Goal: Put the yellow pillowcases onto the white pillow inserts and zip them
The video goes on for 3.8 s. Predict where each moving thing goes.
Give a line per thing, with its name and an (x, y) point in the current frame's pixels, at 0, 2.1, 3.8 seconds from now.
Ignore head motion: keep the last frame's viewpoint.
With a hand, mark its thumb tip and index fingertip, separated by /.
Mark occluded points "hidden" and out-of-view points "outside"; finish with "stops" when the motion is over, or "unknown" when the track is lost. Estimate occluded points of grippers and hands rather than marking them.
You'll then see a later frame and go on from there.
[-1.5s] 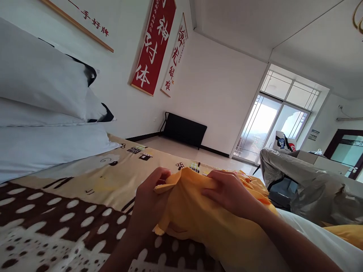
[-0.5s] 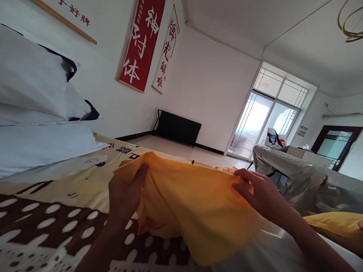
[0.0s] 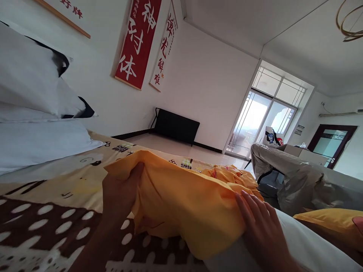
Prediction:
yellow pillowcase with bunny print: (181, 200) (135, 191) (138, 208)
white pillow insert: (292, 246) (278, 222) hidden
left hand: (144, 165)/(140, 168) (185, 225)/(191, 206) (181, 205)/(188, 199)
right hand: (249, 219)/(237, 198) (218, 213)/(209, 204) unknown

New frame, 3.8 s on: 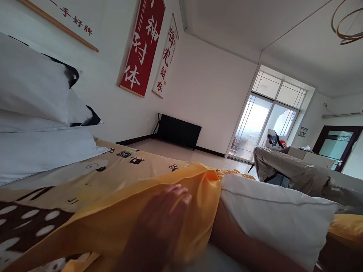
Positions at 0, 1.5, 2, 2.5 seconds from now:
yellow pillowcase with bunny print: (142, 212) (159, 223) (171, 170) (220, 144)
white pillow insert: hidden (281, 222) (283, 227) (301, 215)
left hand: (183, 209)/(190, 203) (153, 181)/(151, 183) (198, 132)/(182, 132) (219, 102)/(205, 106)

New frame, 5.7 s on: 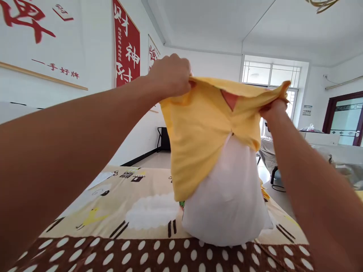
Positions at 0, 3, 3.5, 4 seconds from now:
yellow pillowcase with bunny print: (207, 125) (163, 228) (154, 230) (152, 237)
white pillow insert: (227, 196) (227, 234) stops
left hand: (193, 85)/(184, 88) (142, 195)/(141, 196) (143, 182)/(141, 187) (139, 198)/(133, 195)
right hand: (278, 73)/(265, 89) (222, 191)/(220, 189) (207, 207)/(204, 208) (204, 223)/(205, 229)

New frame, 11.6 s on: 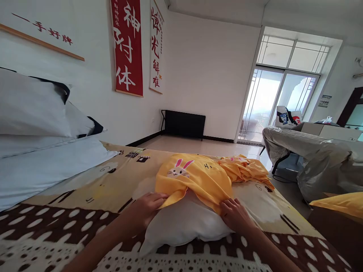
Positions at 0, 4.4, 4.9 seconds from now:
yellow pillowcase with bunny print: (194, 180) (188, 203) (189, 204)
white pillow insert: (184, 219) hidden (192, 218)
left hand: (158, 211)/(169, 207) (190, 235)/(196, 238) unknown
right hand: (225, 213)/(220, 208) (197, 241)/(200, 244) (249, 233)/(239, 232)

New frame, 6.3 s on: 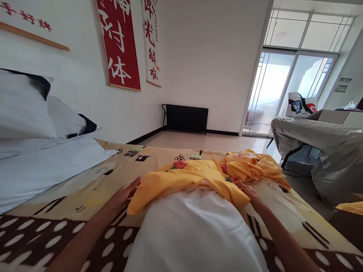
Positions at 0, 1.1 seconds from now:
white pillow insert: (193, 230) (193, 248)
right hand: (239, 180)/(235, 187) (215, 247)/(207, 230)

